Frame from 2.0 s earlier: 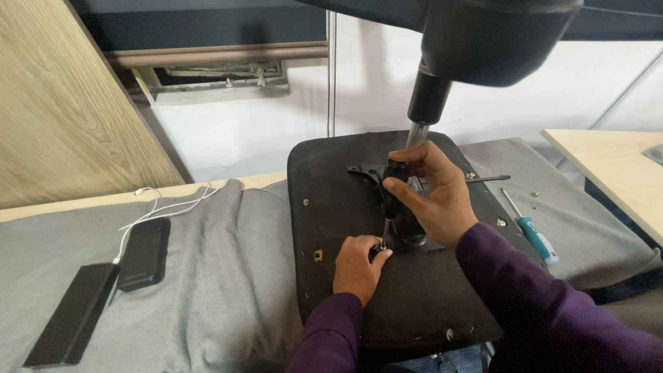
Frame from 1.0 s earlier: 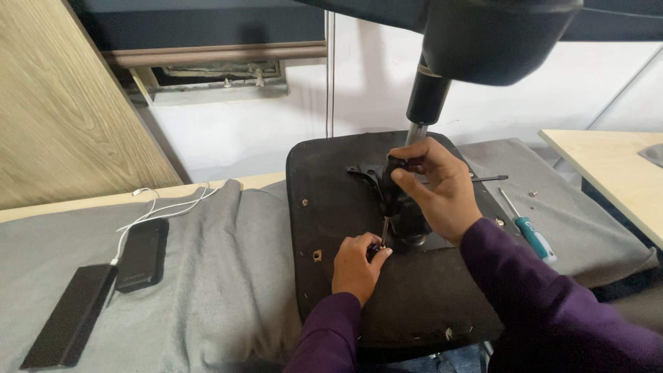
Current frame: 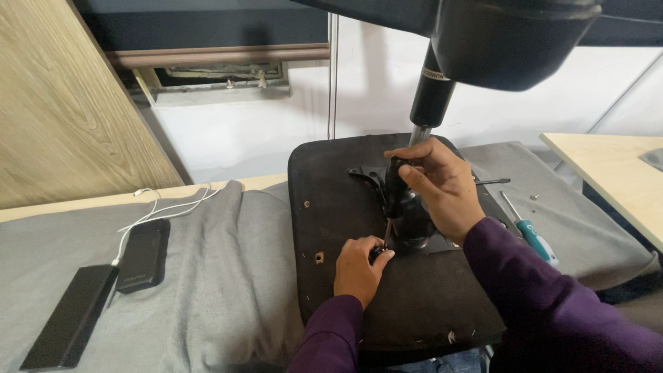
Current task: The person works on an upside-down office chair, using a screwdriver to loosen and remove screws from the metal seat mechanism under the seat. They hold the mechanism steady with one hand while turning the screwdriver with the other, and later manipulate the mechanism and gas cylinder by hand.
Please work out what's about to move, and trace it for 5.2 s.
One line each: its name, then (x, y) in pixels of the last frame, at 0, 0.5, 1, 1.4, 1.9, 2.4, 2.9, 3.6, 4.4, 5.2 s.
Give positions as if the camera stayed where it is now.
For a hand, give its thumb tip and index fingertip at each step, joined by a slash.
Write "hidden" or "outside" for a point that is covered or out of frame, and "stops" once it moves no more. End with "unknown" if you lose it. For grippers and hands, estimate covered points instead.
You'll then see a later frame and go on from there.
right hand: (400, 171)/(401, 163) (401, 173)/(398, 163) (394, 174)/(396, 162) (389, 179)/(403, 164) (391, 180)/(400, 161) (390, 177)/(394, 160) (398, 173)/(394, 163) (384, 181)/(390, 164) (394, 178)/(390, 165) (381, 184)/(388, 165)

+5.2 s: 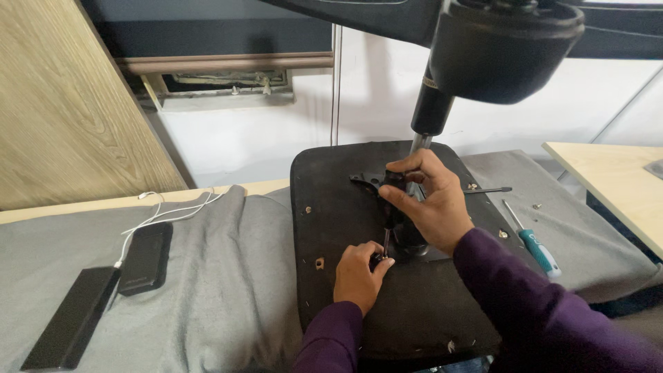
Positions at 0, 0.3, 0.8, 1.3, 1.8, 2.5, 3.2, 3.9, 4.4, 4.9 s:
right hand: (383, 191)/(390, 172) (388, 189)/(385, 172) (385, 190)/(391, 171) (385, 190)/(394, 171) (384, 190)/(394, 170) (388, 188)/(396, 171) (393, 177)/(395, 167) (397, 178)/(396, 171) (400, 179)/(395, 170) (392, 182)/(399, 172)

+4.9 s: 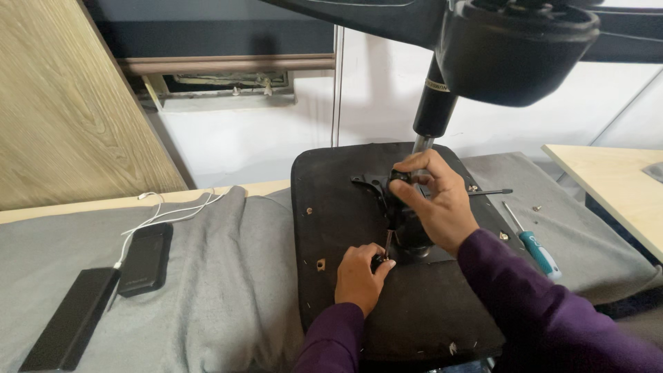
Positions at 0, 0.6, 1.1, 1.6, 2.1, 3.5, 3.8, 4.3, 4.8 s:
right hand: (393, 183)/(400, 174) (396, 182)/(400, 172) (381, 195)/(388, 174) (383, 195)/(392, 176) (391, 187)/(394, 176) (391, 191)/(397, 176) (393, 187)/(392, 175) (404, 181)/(396, 175) (405, 184)/(397, 174)

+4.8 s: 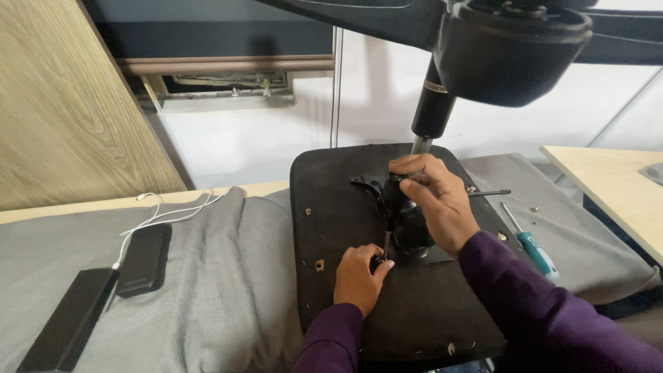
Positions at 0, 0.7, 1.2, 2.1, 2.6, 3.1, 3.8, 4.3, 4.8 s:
right hand: (404, 184)/(396, 175) (400, 183)/(395, 177) (391, 192)/(396, 180) (395, 186)/(401, 176) (400, 180)/(399, 175) (406, 181)/(399, 173) (398, 182)/(396, 175) (404, 179)/(399, 173) (386, 195)/(397, 183)

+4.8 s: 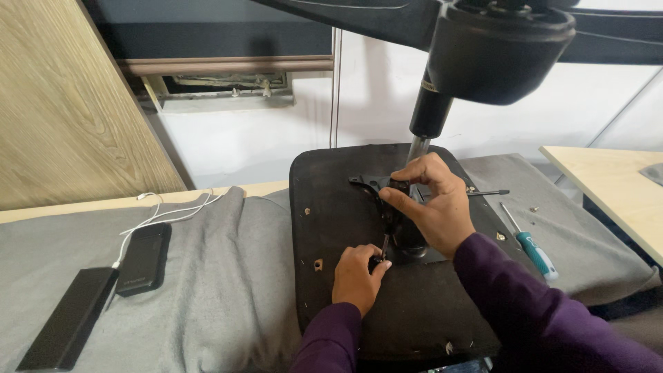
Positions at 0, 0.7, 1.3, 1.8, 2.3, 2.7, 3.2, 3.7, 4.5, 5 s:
right hand: (384, 195)/(395, 183) (394, 187)/(397, 176) (389, 190)/(395, 181) (389, 193)/(400, 181) (395, 186)/(399, 179) (402, 185)/(396, 177) (386, 193)/(394, 183) (387, 188)/(400, 178) (393, 184)/(397, 176) (387, 193)/(404, 179)

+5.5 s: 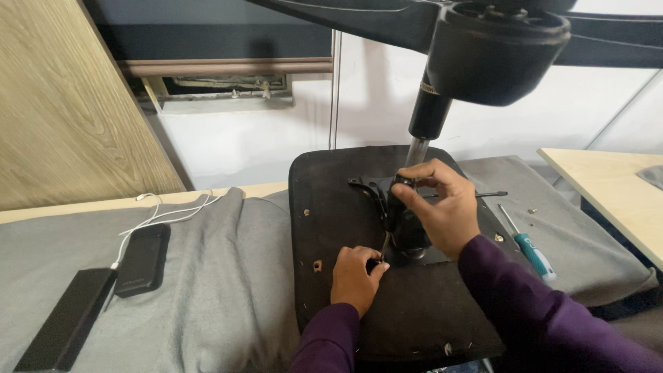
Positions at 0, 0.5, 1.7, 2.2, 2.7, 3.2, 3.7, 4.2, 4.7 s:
right hand: (396, 192)/(400, 180) (387, 194)/(386, 185) (395, 186)/(393, 185) (389, 190)/(398, 183) (389, 188)/(401, 182) (394, 187)/(398, 181) (394, 187)/(390, 180) (400, 187)/(395, 180) (393, 190)/(399, 182)

